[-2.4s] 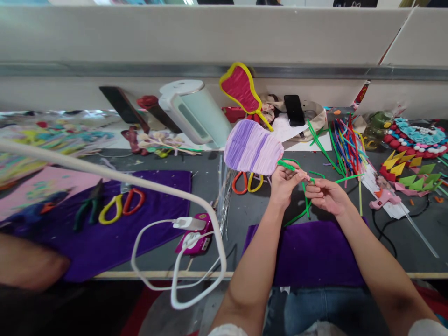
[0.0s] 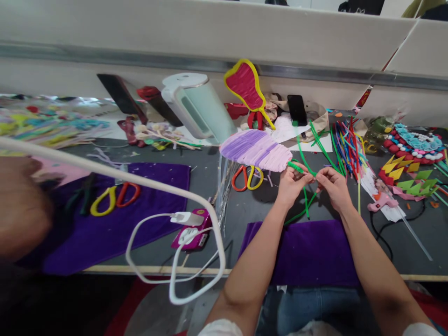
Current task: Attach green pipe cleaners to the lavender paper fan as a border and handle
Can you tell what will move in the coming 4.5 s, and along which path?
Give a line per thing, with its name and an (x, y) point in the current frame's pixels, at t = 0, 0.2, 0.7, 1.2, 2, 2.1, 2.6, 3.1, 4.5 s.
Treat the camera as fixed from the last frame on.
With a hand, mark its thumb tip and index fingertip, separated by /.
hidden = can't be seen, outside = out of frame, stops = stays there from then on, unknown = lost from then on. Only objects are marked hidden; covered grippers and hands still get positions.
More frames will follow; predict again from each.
lavender striped fan with green handle: (256, 150) (252, 151) (254, 151) (274, 152) (274, 152) (273, 152) (265, 159) (235, 170) (267, 161)
green pipe cleaner: (304, 159) (311, 172) (299, 160) (308, 186) (310, 183) (311, 180) (312, 176) (312, 174) (315, 177)
right hand: (316, 175)/(317, 179) (315, 175)/(315, 181) (316, 176)/(316, 174) (315, 182)/(310, 179) (316, 181)/(312, 183) (317, 180)/(311, 183) (315, 178)/(311, 180) (312, 181)/(308, 184) (317, 179)/(313, 183)

